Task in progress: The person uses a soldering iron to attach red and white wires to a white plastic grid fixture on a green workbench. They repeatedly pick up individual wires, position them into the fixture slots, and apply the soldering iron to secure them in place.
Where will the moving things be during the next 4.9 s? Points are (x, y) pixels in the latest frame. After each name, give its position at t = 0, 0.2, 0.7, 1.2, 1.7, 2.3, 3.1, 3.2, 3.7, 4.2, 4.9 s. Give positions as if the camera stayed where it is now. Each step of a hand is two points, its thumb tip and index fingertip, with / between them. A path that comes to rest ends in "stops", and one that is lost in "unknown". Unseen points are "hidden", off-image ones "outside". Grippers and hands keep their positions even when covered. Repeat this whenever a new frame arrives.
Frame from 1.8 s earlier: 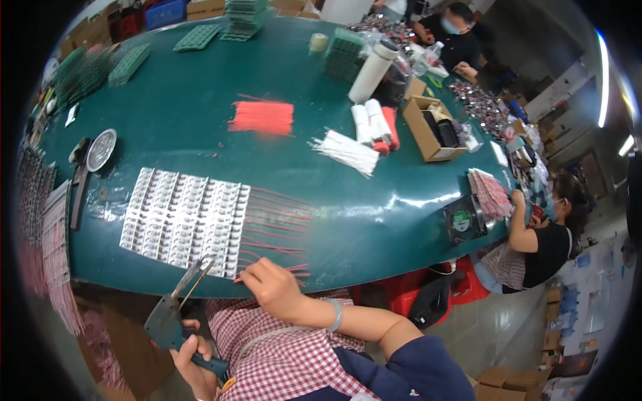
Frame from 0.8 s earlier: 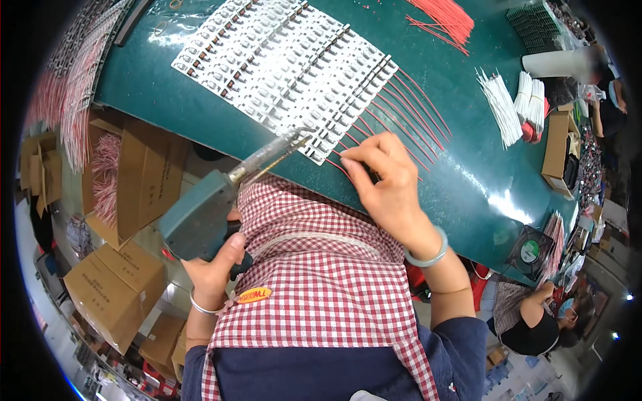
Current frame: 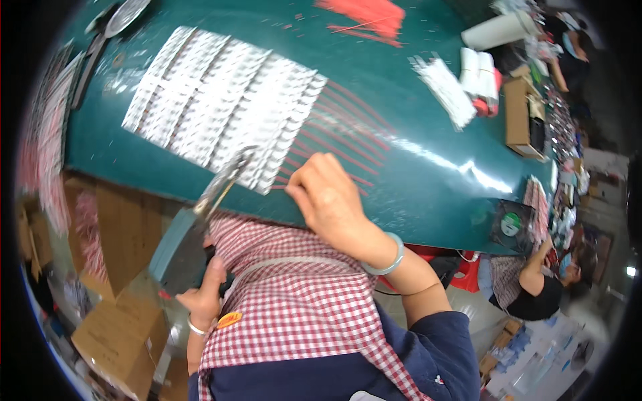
green soldering gun: (186, 246) (172, 233) (157, 229) (165, 220) (186, 215) (183, 227) (201, 277) (209, 280) (223, 280) (214, 287) (223, 274)
small bunch of white wires: hidden hidden hidden (444, 86) (437, 88) (433, 81) (312, 208) (311, 207) (311, 207) (312, 208) (316, 199)
left hand: (217, 259)/(193, 237) (207, 246)/(177, 219) (189, 236)/(169, 215) (196, 231)/(183, 214) (218, 236)/(207, 214) (213, 244)/(204, 225) (226, 290)/(212, 275) (230, 290)/(219, 277) (236, 282)/(227, 277) (232, 292)/(219, 280) (237, 280)/(227, 272)
right hand: (294, 188)/(299, 186) (334, 194)/(341, 192) (425, 89)/(430, 85) (447, 84)/(441, 76) (444, 84)/(441, 83) (411, 89)/(410, 88) (298, 210)/(284, 198) (296, 212)/(283, 196) (293, 206)/(282, 197) (293, 207)/(282, 198) (294, 203)/(286, 186)

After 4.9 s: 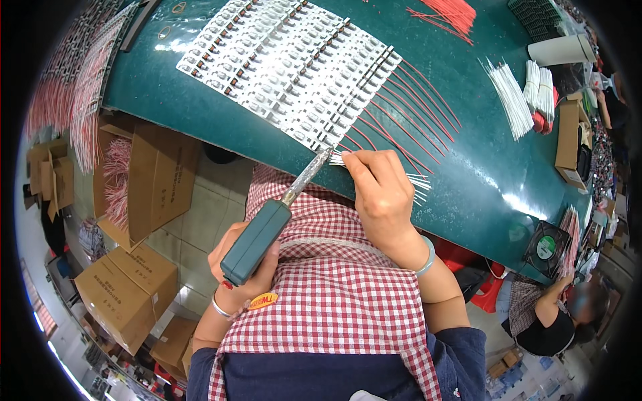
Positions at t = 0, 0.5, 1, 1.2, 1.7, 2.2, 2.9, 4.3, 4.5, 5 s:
green soldering gun: (261, 235) (152, 253) hidden (179, 217) (259, 235) (254, 237) (261, 233) (265, 227) (267, 227) (257, 233)
small bunch of white wires: (379, 172) (381, 172) (382, 171) (386, 166) (384, 165) (384, 165) (389, 160) stops
left hand: (274, 244)/(266, 232) (173, 254)/(163, 242) (65, 289)/(65, 240) (211, 258)/(192, 207) (278, 253)/(268, 236) (276, 251)/(267, 235) (278, 249)/(270, 229) (279, 243)/(275, 226) (280, 242)/(276, 225) (276, 244)/(269, 225)
right hand: (355, 173)/(351, 153) (357, 173)/(353, 153) (354, 176)/(350, 155) (364, 169)/(361, 149) (360, 167)/(356, 146) (361, 168)/(356, 146) (368, 162)/(363, 142) (368, 153)/(362, 137) stops

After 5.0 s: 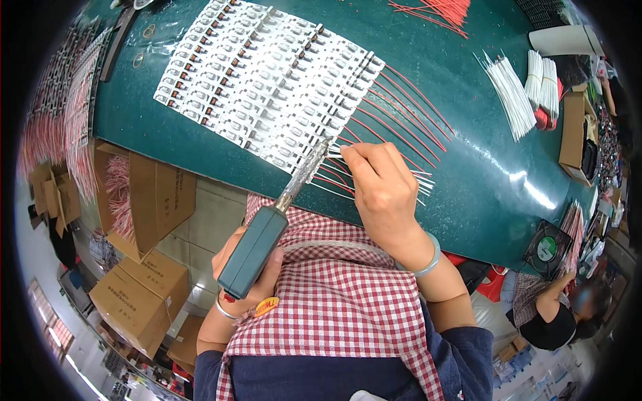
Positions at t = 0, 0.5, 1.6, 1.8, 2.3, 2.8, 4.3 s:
green soldering gun: (257, 244) (260, 239) (254, 238) (259, 235) (266, 230) (256, 233) (262, 223)
small bunch of white wires: (380, 166) (382, 162) (385, 161) (389, 156) (385, 157) (386, 156) (390, 141)
left hand: (275, 252)/(267, 236) (277, 249)/(269, 233) (274, 246)/(264, 228) (276, 244)/(269, 227) (278, 242)/(273, 230) (276, 244)/(265, 223) (279, 235)/(273, 217)
right hand: (357, 165)/(348, 149) (359, 160)/(353, 143) (364, 163)/(357, 143) (367, 157)/(361, 137) (360, 155)/(356, 139) (360, 154)/(355, 138) (364, 144)/(361, 124)

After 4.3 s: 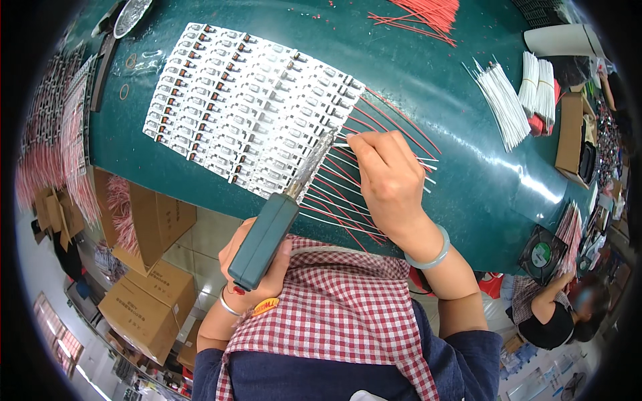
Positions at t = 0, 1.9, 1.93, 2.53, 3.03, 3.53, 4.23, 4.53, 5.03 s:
green soldering gun: (267, 235) (261, 233) (261, 233) (266, 225) (266, 226) (264, 225) (273, 215) (264, 221) (266, 207)
small bunch of white wires: (386, 154) (388, 148) (388, 148) (388, 147) (387, 148) (390, 146) (391, 142) (391, 142) (394, 136)
left hand: (283, 245)/(277, 229) (284, 242)/(275, 223) (285, 242)/(276, 222) (286, 239)/(278, 221) (284, 241)/(277, 225) (284, 238)/(277, 218) (289, 234)/(282, 218) (287, 232)/(278, 214) (288, 227)/(281, 207)
right hand: (361, 157)/(358, 138) (364, 154)/(359, 131) (365, 154)/(360, 130) (365, 146)/(362, 127) (363, 147)/(359, 128) (365, 146)/(364, 127) (366, 140)/(364, 122) (367, 141)/(363, 121) (373, 123)/(369, 111)

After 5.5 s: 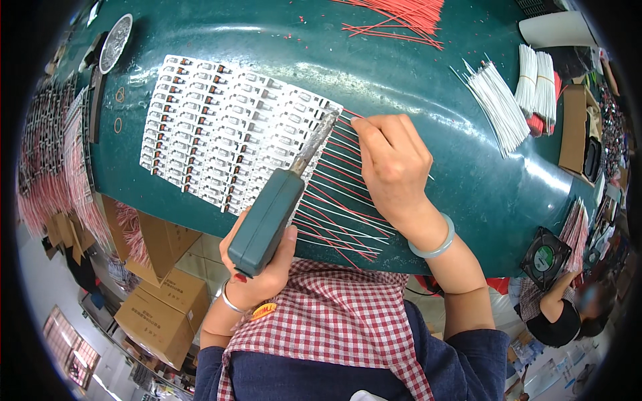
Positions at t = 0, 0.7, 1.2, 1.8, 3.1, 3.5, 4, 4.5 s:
green soldering gun: (270, 215) (182, 225) (201, 221) (192, 235) (189, 259) (225, 274) (242, 274) (240, 279)
small bunch of white wires: hidden hidden (490, 88) (497, 95) (389, 141) (302, 208) (306, 209) (307, 209)
left hand: (288, 235)/(284, 219) (212, 239)/(200, 215) (233, 234)/(214, 204) (224, 243)/(208, 215) (217, 268)/(198, 246) (246, 281)/(234, 268) (253, 280)/(244, 272) (255, 283)/(246, 273)
right hand: (369, 139)/(361, 123) (479, 112)/(491, 95) (485, 94)/(486, 88) (501, 94)/(493, 85) (359, 143)/(339, 129) (287, 207)/(266, 202) (292, 208)/(269, 200) (291, 214)/(273, 200)

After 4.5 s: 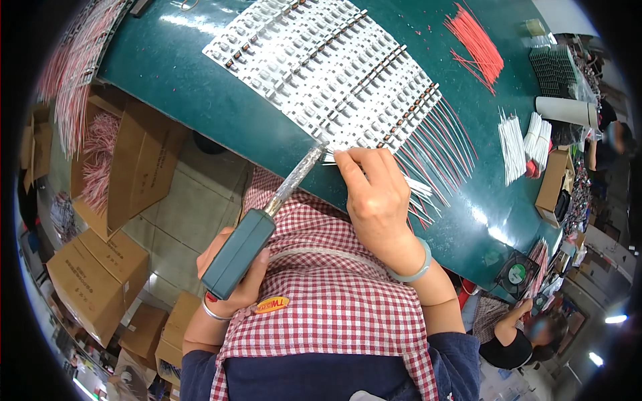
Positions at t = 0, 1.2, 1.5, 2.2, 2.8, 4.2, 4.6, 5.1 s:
green soldering gun: (244, 246) (257, 236) (251, 239) (268, 228) (255, 233) (261, 225) (269, 217) (273, 214)
small bunch of white wires: (377, 172) (383, 166) (384, 166) (390, 159) (394, 157) (403, 150) stops
left hand: (261, 255)/(255, 239) (269, 242)/(266, 231) (266, 249)/(262, 234) (277, 237)/(276, 223) (273, 243)/(267, 225) (277, 235)/(272, 217) (281, 231)/(279, 215) (284, 226)/(284, 212)
right hand: (349, 176)/(344, 153) (357, 169)/(350, 144) (356, 171)/(352, 144) (362, 165)/(358, 137) (366, 163)/(364, 135) (375, 154)/(375, 127) (374, 149)/(374, 124) (373, 149)/(371, 124)

